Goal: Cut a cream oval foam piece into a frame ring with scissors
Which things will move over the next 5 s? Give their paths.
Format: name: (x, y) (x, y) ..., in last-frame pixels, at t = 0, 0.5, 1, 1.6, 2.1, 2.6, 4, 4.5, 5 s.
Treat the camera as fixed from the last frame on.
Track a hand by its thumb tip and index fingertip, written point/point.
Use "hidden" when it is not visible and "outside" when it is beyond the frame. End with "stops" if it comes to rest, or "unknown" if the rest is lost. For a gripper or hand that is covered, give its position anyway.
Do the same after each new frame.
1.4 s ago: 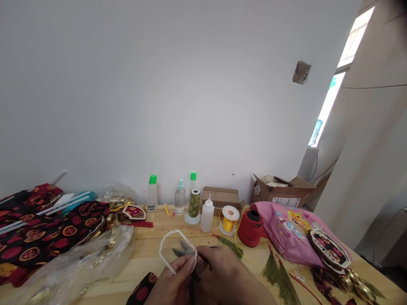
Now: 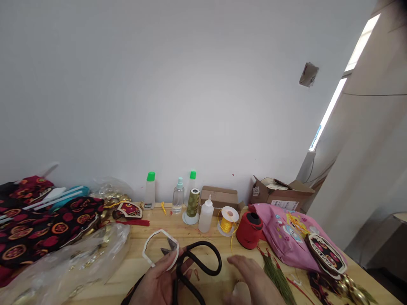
cream foam frame ring: (160, 250) (170, 252) (178, 252) (185, 242) (182, 248) (180, 250) stops
large black-handled scissors: (183, 263) (189, 269) (216, 255) (215, 259) (211, 268) stops
cream oval foam piece: (241, 294) (270, 291) stops
left hand: (180, 252)/(183, 249) (191, 254)/(192, 259) (195, 258)/(198, 265) (201, 253)/(195, 271) (197, 259)/(187, 283) (198, 258)/(189, 281) (196, 257)/(185, 280) (197, 261)/(188, 285) (194, 259)/(187, 284)
right hand: (227, 291)/(223, 262) (203, 284)/(196, 259) (212, 262)/(208, 248) (212, 274)/(210, 259) (210, 276)/(205, 265) (215, 273)/(209, 264) (216, 276)/(209, 266) (220, 279)/(210, 272) (216, 277)/(207, 269)

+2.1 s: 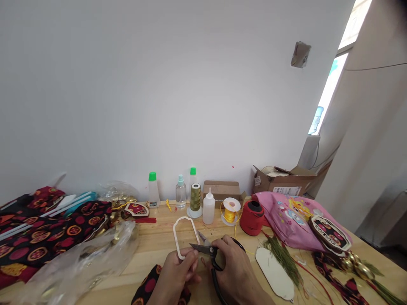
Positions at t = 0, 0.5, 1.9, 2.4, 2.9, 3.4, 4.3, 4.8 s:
cream foam frame ring: (186, 239) (184, 240) (183, 240) (185, 242) (183, 243) (184, 242) (205, 243) (200, 246)
large black-handled scissors: (216, 255) (218, 253) (219, 254) (219, 255) (217, 255) (220, 249) (229, 246) (223, 250)
left hand: (201, 248)/(193, 270) (201, 246)/(194, 267) (200, 246)/(191, 267) (201, 249)/(194, 271) (198, 247)/(193, 270) (198, 251)/(197, 265) (205, 274)/(213, 266) (210, 262)/(211, 275)
right hand: (215, 263)/(210, 253) (220, 260)/(214, 252) (221, 263)/(215, 254) (225, 265)/(215, 259) (222, 263)/(213, 256) (223, 255)/(217, 247) (213, 247)/(215, 237) (213, 250)/(211, 241)

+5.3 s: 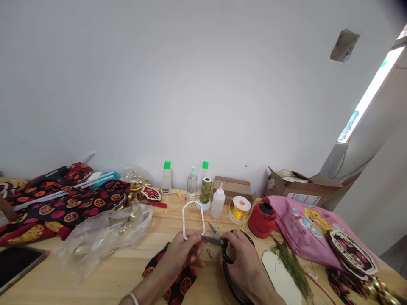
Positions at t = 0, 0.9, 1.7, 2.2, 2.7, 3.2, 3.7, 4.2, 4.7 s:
cream foam frame ring: (194, 221) (193, 226) (192, 229) (189, 225) (190, 229) (190, 224) stops
left hand: (205, 233)/(202, 246) (206, 234)/(209, 248) (209, 239)/(206, 256) (204, 234)/(202, 250) (207, 238)/(203, 257) (204, 234)/(200, 251) (203, 235)/(200, 253) (204, 235)/(199, 254) (202, 232)/(199, 249)

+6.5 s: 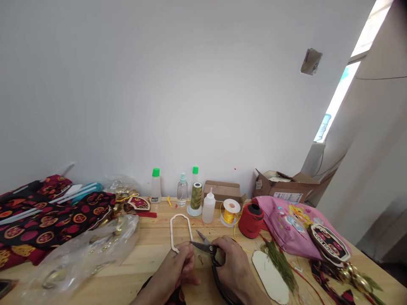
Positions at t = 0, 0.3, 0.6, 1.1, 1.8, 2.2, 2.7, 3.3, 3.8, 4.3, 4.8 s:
cream foam frame ring: (181, 234) (180, 235) (194, 243) (187, 233) (189, 236) (190, 238) (182, 231) (181, 235) (182, 238) (186, 237) (199, 245)
large black-handled scissors: (215, 253) (215, 253) (216, 245) (213, 243) (200, 248) (209, 251) (218, 241) (211, 250) (212, 250) (215, 247) (228, 239)
left hand: (196, 241)/(189, 261) (196, 243)/(189, 264) (203, 253)/(192, 281) (200, 245)/(193, 266) (199, 248)/(200, 260) (200, 252)/(198, 267) (193, 242)/(194, 258) (194, 244)/(192, 262) (196, 246)/(192, 273) (198, 247)/(192, 272) (209, 267)/(197, 290)
right hand: (220, 263)/(211, 252) (218, 261)/(210, 251) (222, 253)/(213, 243) (210, 242)/(204, 228) (206, 250)/(193, 239) (205, 253)/(195, 244) (221, 242)/(212, 236) (215, 264)/(207, 252) (216, 262)/(210, 255) (218, 263)/(212, 252) (218, 231)/(216, 219)

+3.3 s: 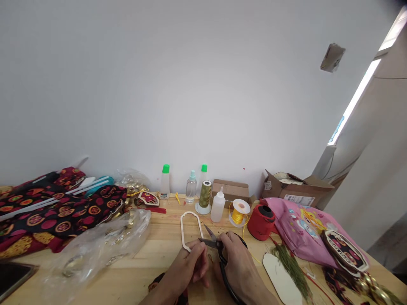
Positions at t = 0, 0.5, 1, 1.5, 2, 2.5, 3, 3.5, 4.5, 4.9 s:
cream foam frame ring: (192, 232) (194, 235) (197, 234) (211, 244) (217, 243) (215, 242) (210, 241) (193, 225) (196, 234) (195, 235)
large black-handled scissors: (221, 249) (222, 249) (225, 246) (241, 240) (244, 241) (240, 242) (233, 243) (227, 242) (223, 247) (221, 247)
left hand: (205, 242)/(204, 260) (207, 244)/(204, 271) (209, 246)/(204, 270) (222, 267)/(210, 288) (214, 265)/(227, 276) (221, 257)/(225, 278) (221, 260)/(225, 259) (207, 240)/(204, 229) (212, 248)/(211, 239) (211, 247)/(211, 239)
right hand: (225, 263)/(217, 251) (226, 262)/(220, 254) (228, 262)/(222, 251) (230, 230)/(226, 218) (229, 236)/(227, 224) (225, 235)/(224, 223) (221, 239)/(220, 224) (233, 254)/(224, 242) (227, 245)/(220, 244) (227, 245)/(219, 244)

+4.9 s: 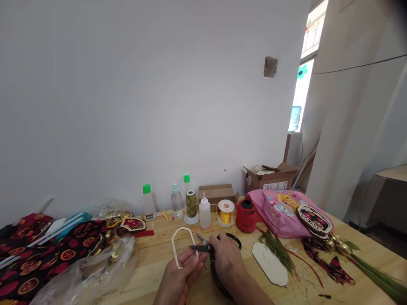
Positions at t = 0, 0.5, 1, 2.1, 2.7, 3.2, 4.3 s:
large black-handled scissors: (214, 252) (219, 246) (218, 255) (218, 252) (223, 242) (217, 254) (216, 249)
left hand: (201, 256)/(200, 247) (200, 265)/(197, 251) (197, 259)/(195, 245) (195, 256)/(195, 240) (198, 267)/(197, 251) (197, 258)/(196, 243) (199, 265)/(197, 249)
right hand: (219, 248)/(212, 250) (226, 242)/(218, 239) (224, 253)/(216, 253) (223, 248)/(216, 251) (228, 243)/(220, 241) (222, 251)/(215, 252) (222, 243)/(216, 244)

